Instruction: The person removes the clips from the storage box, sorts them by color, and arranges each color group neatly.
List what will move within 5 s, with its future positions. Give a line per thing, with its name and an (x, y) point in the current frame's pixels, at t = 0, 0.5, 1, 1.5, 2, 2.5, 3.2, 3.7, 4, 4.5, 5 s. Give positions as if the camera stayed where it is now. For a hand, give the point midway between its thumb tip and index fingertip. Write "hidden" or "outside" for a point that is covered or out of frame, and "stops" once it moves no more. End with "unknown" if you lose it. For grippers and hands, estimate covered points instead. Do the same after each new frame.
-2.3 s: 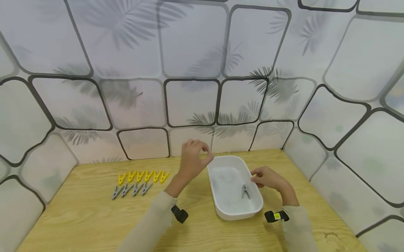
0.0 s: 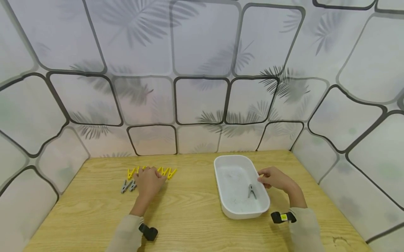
left hand: (161, 177) (161, 175) (161, 170) (160, 172) (160, 174) (174, 162) (234, 166) (250, 180) (252, 183) (251, 186) (249, 188)

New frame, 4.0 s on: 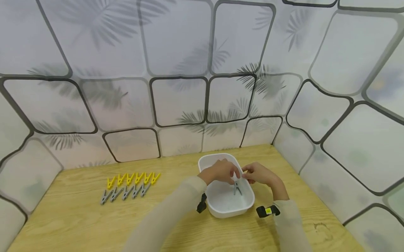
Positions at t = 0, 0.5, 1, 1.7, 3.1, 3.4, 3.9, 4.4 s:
gray clip: (237, 188) (237, 189) (236, 190) (233, 191) (228, 186) (224, 181) (213, 168) (185, 163)
left hand: (236, 180) (236, 183) (234, 186) (231, 190) (224, 186) (221, 181) (211, 169) (183, 165)

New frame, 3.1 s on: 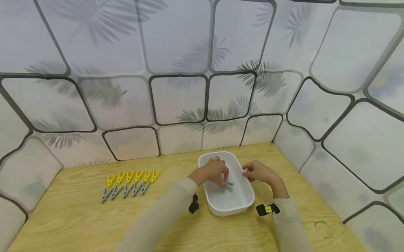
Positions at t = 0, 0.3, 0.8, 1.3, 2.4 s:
gray clip: (228, 185) (224, 179) (213, 166) (185, 161) (150, 186)
left hand: (224, 184) (221, 180) (211, 167) (183, 164) (151, 187)

